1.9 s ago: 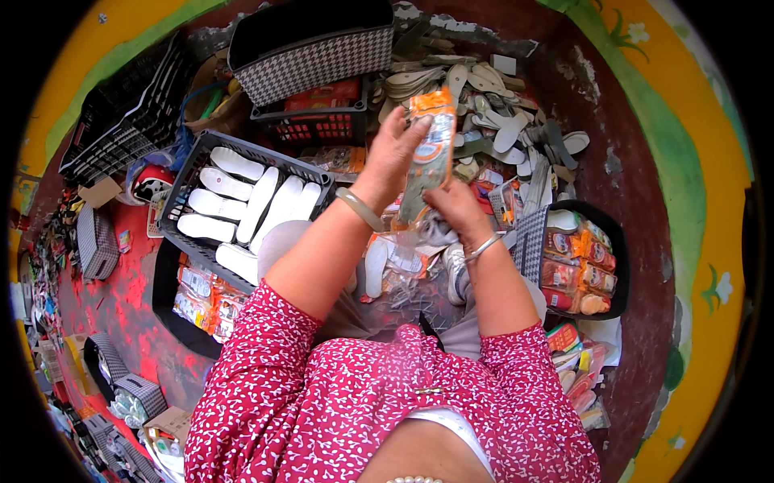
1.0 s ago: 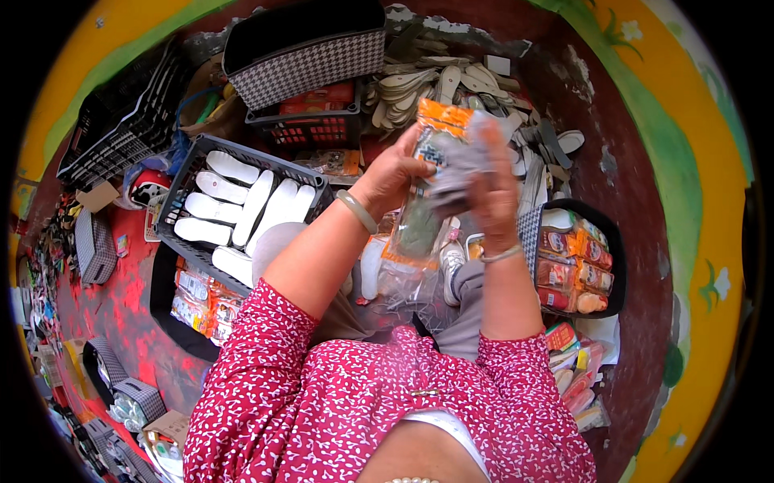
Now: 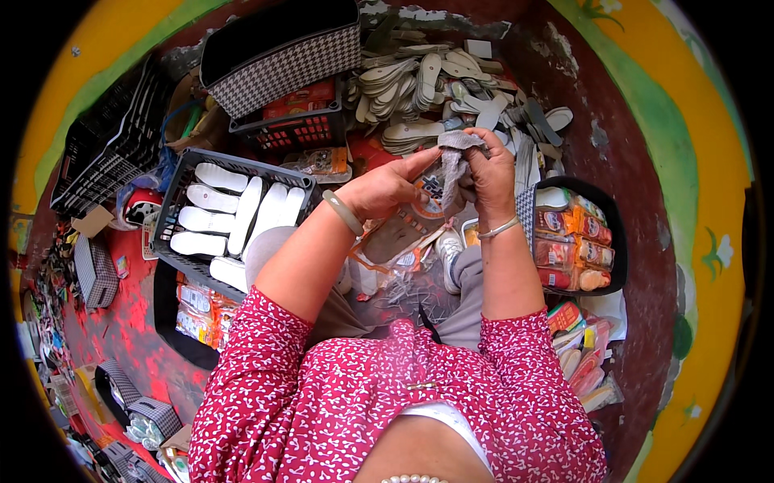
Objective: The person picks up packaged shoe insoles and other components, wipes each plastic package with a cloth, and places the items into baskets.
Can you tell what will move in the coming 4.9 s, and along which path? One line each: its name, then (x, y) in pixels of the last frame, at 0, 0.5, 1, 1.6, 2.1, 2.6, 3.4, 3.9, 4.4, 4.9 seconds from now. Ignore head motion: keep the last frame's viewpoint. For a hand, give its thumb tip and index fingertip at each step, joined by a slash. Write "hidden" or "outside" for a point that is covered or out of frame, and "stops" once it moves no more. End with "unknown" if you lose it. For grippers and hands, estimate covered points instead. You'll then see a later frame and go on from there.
green insoles in orange-topped plastic package: (414, 214) (410, 189) (411, 192) (420, 206) (412, 207) (414, 227) (408, 185) (417, 200) (416, 175) (401, 158)
gray wiping cloth: (456, 159) (532, 145) (490, 154) (475, 153) (539, 145) (470, 182) (530, 145) (407, 140) (399, 142) (437, 154)
left hand: (423, 200)/(450, 153) (412, 180)/(428, 121) (415, 186)/(434, 133) (428, 190)/(449, 148) (416, 196)/(438, 146) (417, 223)/(451, 175) (418, 165)/(425, 133) (419, 179)/(432, 154) (348, 105)/(410, 110) (387, 126)/(406, 129)
right hand: (458, 143)/(459, 135) (550, 132)/(534, 119) (507, 135)/(466, 122) (481, 141)/(484, 131) (555, 133)/(541, 117) (466, 188)/(449, 144) (543, 128)/(546, 121) (411, 150)/(412, 122) (414, 166)/(391, 140) (451, 157)/(442, 129)

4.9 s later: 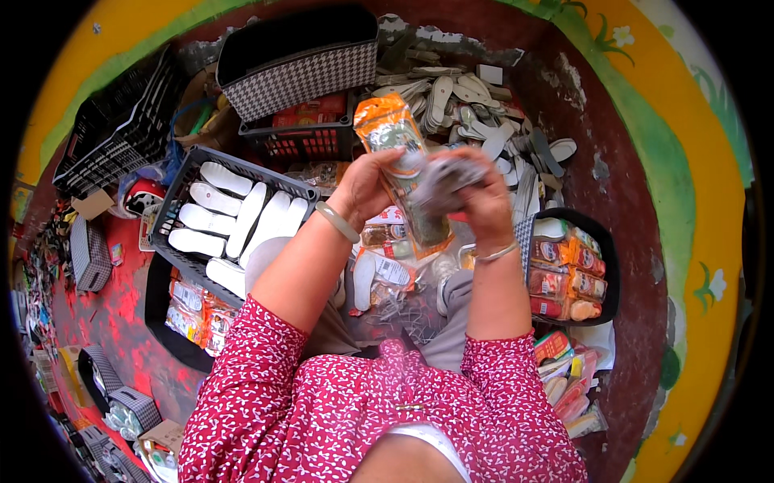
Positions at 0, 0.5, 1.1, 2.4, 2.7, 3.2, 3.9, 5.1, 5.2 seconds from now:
green insoles in orange-topped plastic package: (409, 181) (420, 194) (383, 161) (388, 148) (398, 141) (375, 119) (335, 113) (322, 101) (322, 101)
gray wiping cloth: (445, 181) (458, 153) (393, 198) (413, 181) (436, 186) (419, 194) (501, 155) (447, 176) (447, 180)
left hand: (398, 148)/(416, 152) (413, 157)/(431, 157) (352, 127)/(382, 127) (365, 122)/(391, 118) (370, 109)/(400, 110) (372, 121)/(405, 121) (341, 111)/(365, 105) (331, 103)/(364, 90) (334, 104)/(364, 91)
right hand: (458, 185)/(453, 157) (472, 143)/(470, 127) (406, 207)/(387, 186) (406, 191)/(412, 153) (426, 187)/(421, 168) (415, 195)/(408, 182) (497, 155)/(503, 140) (496, 156)/(453, 141) (490, 155)/(456, 149)

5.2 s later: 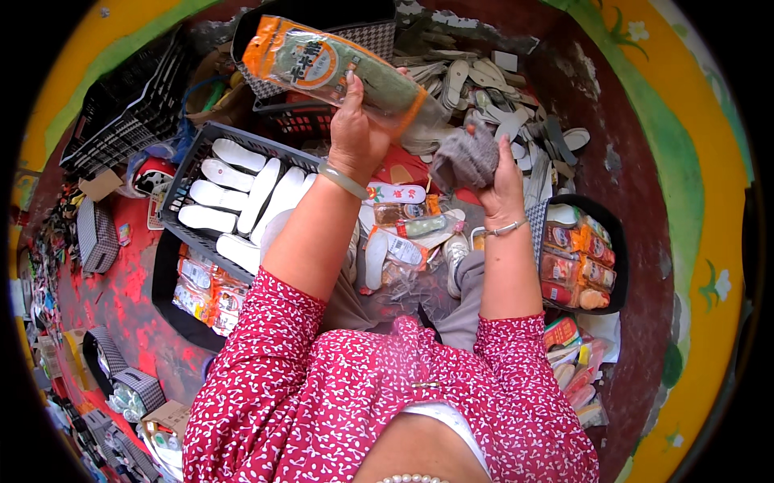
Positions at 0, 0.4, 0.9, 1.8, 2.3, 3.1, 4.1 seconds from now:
green insoles in orange-topped plastic package: (345, 72) (428, 113) (460, 128) (472, 181) (448, 121) (453, 117) (441, 212)
gray wiping cloth: (466, 157) (515, 148) (471, 135) (542, 153) (510, 180) (455, 180) (450, 152)
left hand: (357, 75)/(386, 65) (440, 130)/(448, 117) (455, 170)/(467, 133) (447, 212)/(473, 187) (416, 149)/(427, 117) (412, 99)/(420, 92) (452, 160)/(464, 149)
right hand: (508, 134)/(474, 127) (563, 149)/(538, 129) (451, 151)/(497, 110) (541, 146)/(556, 135) (523, 164)/(511, 150) (493, 144)/(463, 139) (461, 161)/(472, 127)

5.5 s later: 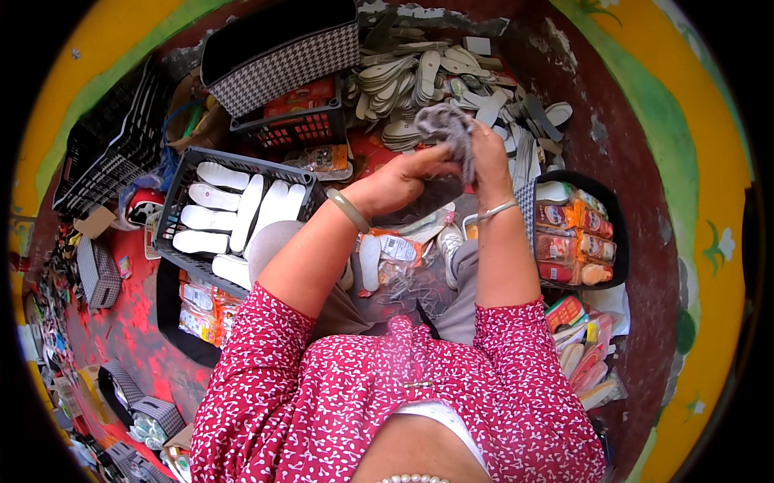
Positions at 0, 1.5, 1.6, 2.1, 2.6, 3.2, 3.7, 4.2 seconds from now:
green insoles in orange-topped plastic package: (433, 191) (423, 145) (426, 150) (364, 113) (336, 93) (401, 92) (368, 95) (340, 92)
gray wiping cloth: (446, 130) (496, 120) (452, 109) (382, 181) (467, 149) (429, 176) (423, 200) (447, 189)
left hand: (422, 189)/(458, 156) (423, 138)/(435, 130) (420, 135)/(433, 129) (343, 102)/(374, 97) (319, 86)/(343, 69) (393, 110)/(396, 84) (361, 97)/(360, 72) (332, 83)/(337, 62)
right hand: (471, 118)/(456, 119) (500, 118)/(503, 103) (452, 130)/(454, 107) (414, 185)/(378, 167) (486, 132)/(470, 122) (418, 149)/(416, 125) (407, 168)/(398, 155) (455, 153)/(453, 170)

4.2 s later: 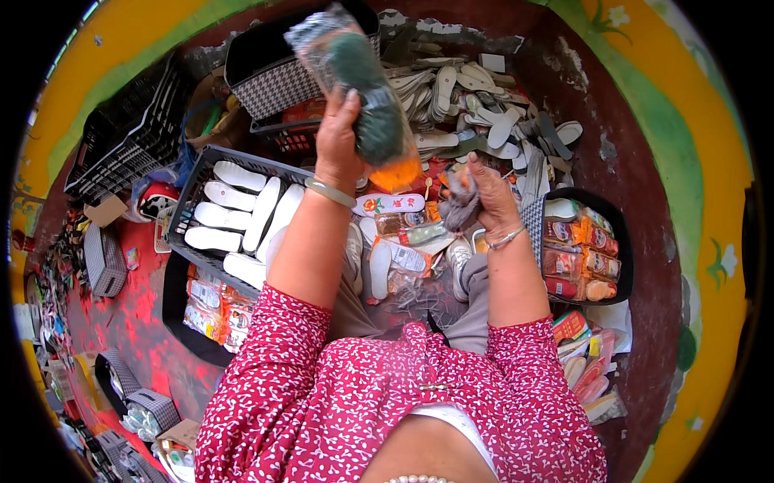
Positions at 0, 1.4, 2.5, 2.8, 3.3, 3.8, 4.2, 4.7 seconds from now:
green insoles in orange-topped plastic package: (363, 103) (419, 186) (581, 245) (564, 232) (558, 224) (561, 226) stops
gray wiping cloth: (460, 199) (467, 230) (567, 279) (552, 262) (556, 259) (571, 252) (502, 217) (502, 223)
left hand: (356, 94)/(361, 73) (372, 115)/(392, 96) (426, 144)/(437, 140) (434, 159)/(442, 156) (443, 171)/(447, 168) (424, 144)/(429, 147) (406, 137)/(411, 152) (390, 223)/(380, 221)
right hand: (468, 166)/(466, 181) (444, 199)/(432, 195) (582, 247)/(583, 244) (564, 235)/(564, 236) (566, 237)/(569, 239) (568, 225)/(571, 215) (507, 170)/(500, 169) (521, 178)/(512, 180)

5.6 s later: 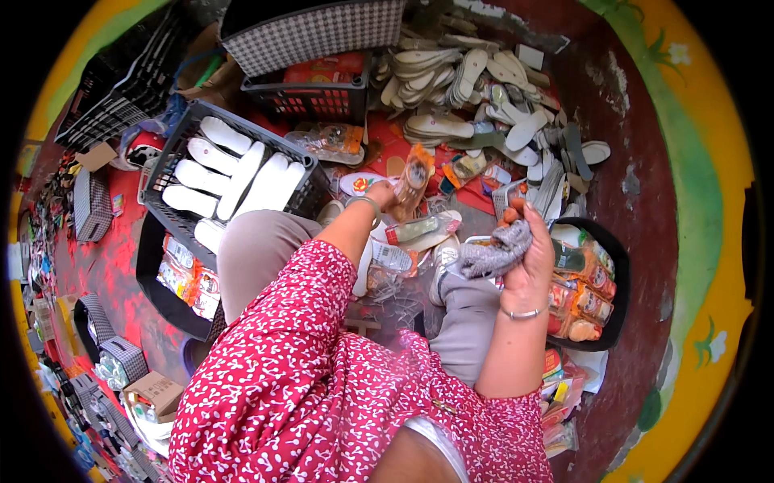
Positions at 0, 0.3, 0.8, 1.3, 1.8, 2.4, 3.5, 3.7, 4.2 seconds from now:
gray wiping cloth: (496, 251) (466, 235) (384, 319) (405, 345) (305, 337) (371, 374) (345, 313) (354, 311) (411, 279)
brown insoles in orange-topped plastic package: (412, 182) (417, 118) (323, 232) (288, 282) (313, 285) (344, 371) (332, 368) (330, 371) (338, 367)
left hand: (396, 200)/(394, 192) (409, 162)/(416, 138) (287, 280)/(318, 222) (273, 272)/(298, 223) (293, 308)/(316, 218) (344, 381)/(386, 306) (337, 359)/(372, 295) (337, 370)/(379, 301) (351, 369)/(394, 285)
right hand: (527, 206)/(516, 203) (465, 182)/(462, 167) (359, 290)/(349, 273) (424, 288)/(412, 280) (305, 354)/(299, 327) (376, 367)/(394, 329) (326, 339)/(347, 281) (331, 336)/(377, 300) (394, 277)/(443, 297)

